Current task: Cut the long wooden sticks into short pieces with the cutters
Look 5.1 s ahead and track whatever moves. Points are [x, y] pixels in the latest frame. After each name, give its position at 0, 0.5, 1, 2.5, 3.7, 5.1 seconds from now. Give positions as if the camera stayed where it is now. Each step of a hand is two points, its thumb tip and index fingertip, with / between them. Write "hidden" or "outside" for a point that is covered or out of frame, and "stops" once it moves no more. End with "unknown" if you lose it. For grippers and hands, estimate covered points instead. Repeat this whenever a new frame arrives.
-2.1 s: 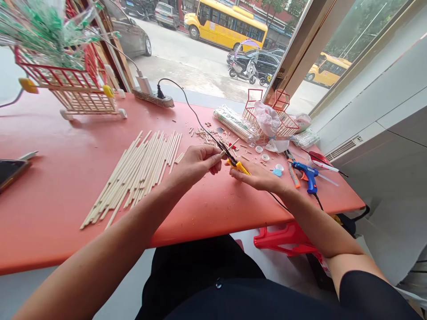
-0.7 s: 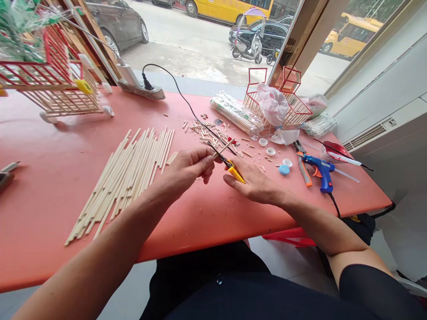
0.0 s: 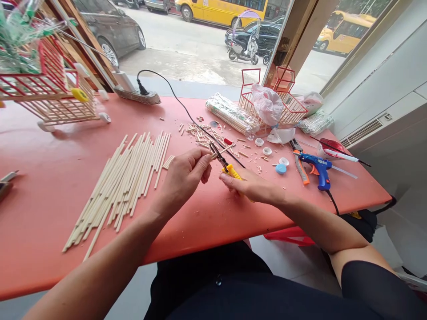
yellow-handled cutters: [227, 167] [229, 169] [229, 173] [242, 140] [239, 142] [247, 138]
thin wooden stick: [222, 151] [218, 161] [212, 166] [197, 140] [226, 156] [232, 155]
left hand: [213, 156]/[214, 164] [211, 162]/[207, 165] [215, 173]/[212, 176] [195, 144]/[197, 147] [235, 159]/[228, 163] [236, 176]/[227, 173]
right hand: [214, 176]/[227, 184] [213, 178]/[231, 189] [221, 187]/[229, 190] [232, 141]/[227, 147] [223, 156]/[227, 148] [230, 149]/[233, 143]

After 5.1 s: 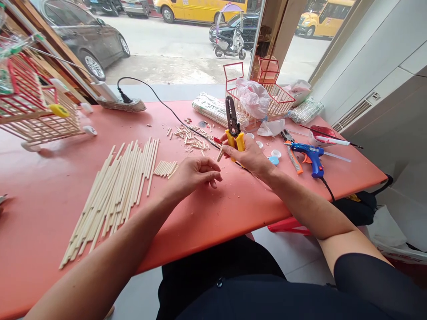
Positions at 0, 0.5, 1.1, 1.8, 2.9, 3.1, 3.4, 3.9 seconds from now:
yellow-handled cutters: [234, 133] [225, 146] [208, 163] [222, 147] [224, 143] [222, 150] stops
thin wooden stick: [221, 152] [218, 156] [217, 160] [216, 164] [204, 149] [195, 142] [196, 145] [201, 149]
left hand: [227, 173]/[219, 171] [220, 160]/[216, 151] [221, 168]/[216, 165] [219, 160]/[218, 159] [214, 155]/[208, 161] [205, 148]/[201, 155] [207, 149]/[203, 153] [209, 154]/[208, 152]
right hand: [218, 147]/[221, 140] [218, 153]/[217, 150] [214, 167]/[205, 159] [216, 159]/[213, 152] [215, 155]/[216, 151] [215, 160]/[214, 157] [215, 162]/[213, 157] [214, 163]/[215, 160]

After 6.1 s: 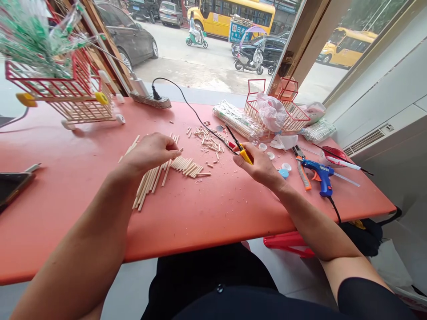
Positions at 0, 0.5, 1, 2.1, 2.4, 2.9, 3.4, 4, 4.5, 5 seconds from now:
yellow-handled cutters: [241, 150] [253, 140] [324, 119] [323, 120] [323, 119] [317, 121] [316, 121] [312, 122] [254, 141] [245, 148]
plastic packet of wrapped sticks: [237, 120] [237, 120] [237, 120] [237, 120] [243, 125] [230, 125] [227, 119] stops
thin wooden stick: hidden hidden hidden hidden hidden hidden hidden hidden [244, 157] [236, 164]
right hand: [229, 156]/[235, 156] [242, 143]/[243, 142] [306, 113]/[288, 98] [312, 111]/[292, 101] [305, 109]/[294, 99] [321, 110]/[297, 104] [322, 111]/[294, 107] [312, 108]/[293, 106] [239, 147]/[242, 145] [229, 157]/[233, 153]

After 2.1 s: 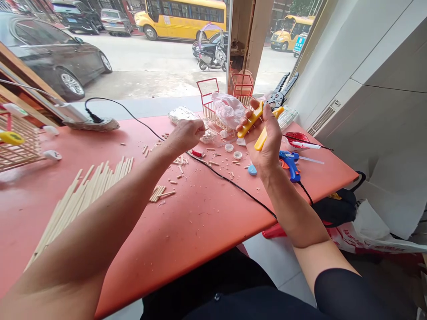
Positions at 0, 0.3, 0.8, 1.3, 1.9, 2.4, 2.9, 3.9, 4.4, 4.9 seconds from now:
yellow-handled cutters: [268, 108] [267, 108] [265, 110] [264, 111] [261, 112] [207, 145] [199, 155] [199, 156] [201, 154] [204, 153]
plastic packet of wrapped sticks: [187, 119] [197, 129] [189, 131] [187, 124] [186, 126] [181, 128] stops
thin wooden stick: hidden hidden hidden hidden hidden [200, 165] [194, 174] [188, 165] [190, 165] [192, 163]
left hand: [204, 133]/[205, 136] [200, 126]/[202, 128] [204, 125]/[205, 130] [207, 128]/[211, 132] [210, 126]/[213, 131] [207, 171]/[201, 175] [198, 187]/[206, 187] [194, 182]/[200, 186] [198, 187]/[201, 187] [191, 188]/[199, 178]
right hand: [249, 104]/[238, 95] [242, 102]/[238, 92] [262, 99]/[245, 96] [263, 101]/[242, 100] [253, 99]/[242, 99] [189, 157]/[199, 152] [180, 170]/[191, 162] [180, 174]/[192, 166] [180, 173]/[191, 163] [183, 171]/[195, 162]

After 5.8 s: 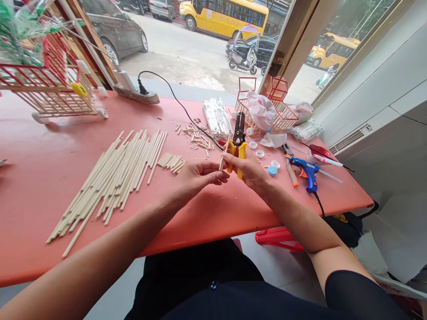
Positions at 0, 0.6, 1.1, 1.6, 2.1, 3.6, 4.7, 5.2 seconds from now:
yellow-handled cutters: [238, 143] [236, 145] [229, 146] [227, 155] [226, 162] [226, 171] [230, 175] [233, 171]
thin wooden stick: [225, 152] [224, 153] [212, 146] [213, 142] [215, 147] [216, 159] [219, 163] hidden
short wooden stick piece: [221, 165] [220, 167] [208, 155] [206, 153] [209, 158] [210, 168] [214, 172] [215, 174]
left hand: [232, 172]/[229, 171] [229, 167]/[228, 168] [219, 159]/[214, 164] [215, 157]/[213, 157] [218, 162]/[215, 165] [221, 173]/[213, 173] [224, 178]/[218, 176] [227, 179]/[220, 177]

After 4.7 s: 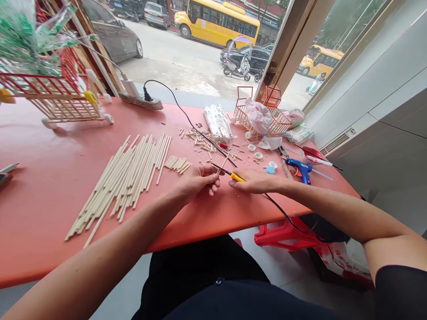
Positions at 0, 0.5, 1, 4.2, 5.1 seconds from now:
yellow-handled cutters: [232, 175] [235, 172] [247, 138] [235, 154] [240, 149]
thin wooden stick: [223, 164] hidden hidden hidden [232, 163]
left hand: [229, 177]/[222, 177] [231, 178]/[224, 177] [210, 161]/[206, 162] unknown
right hand: [229, 183]/[237, 184] [227, 184]/[240, 181] [237, 134]/[238, 143] [224, 159]/[226, 157] [227, 158]/[231, 154]

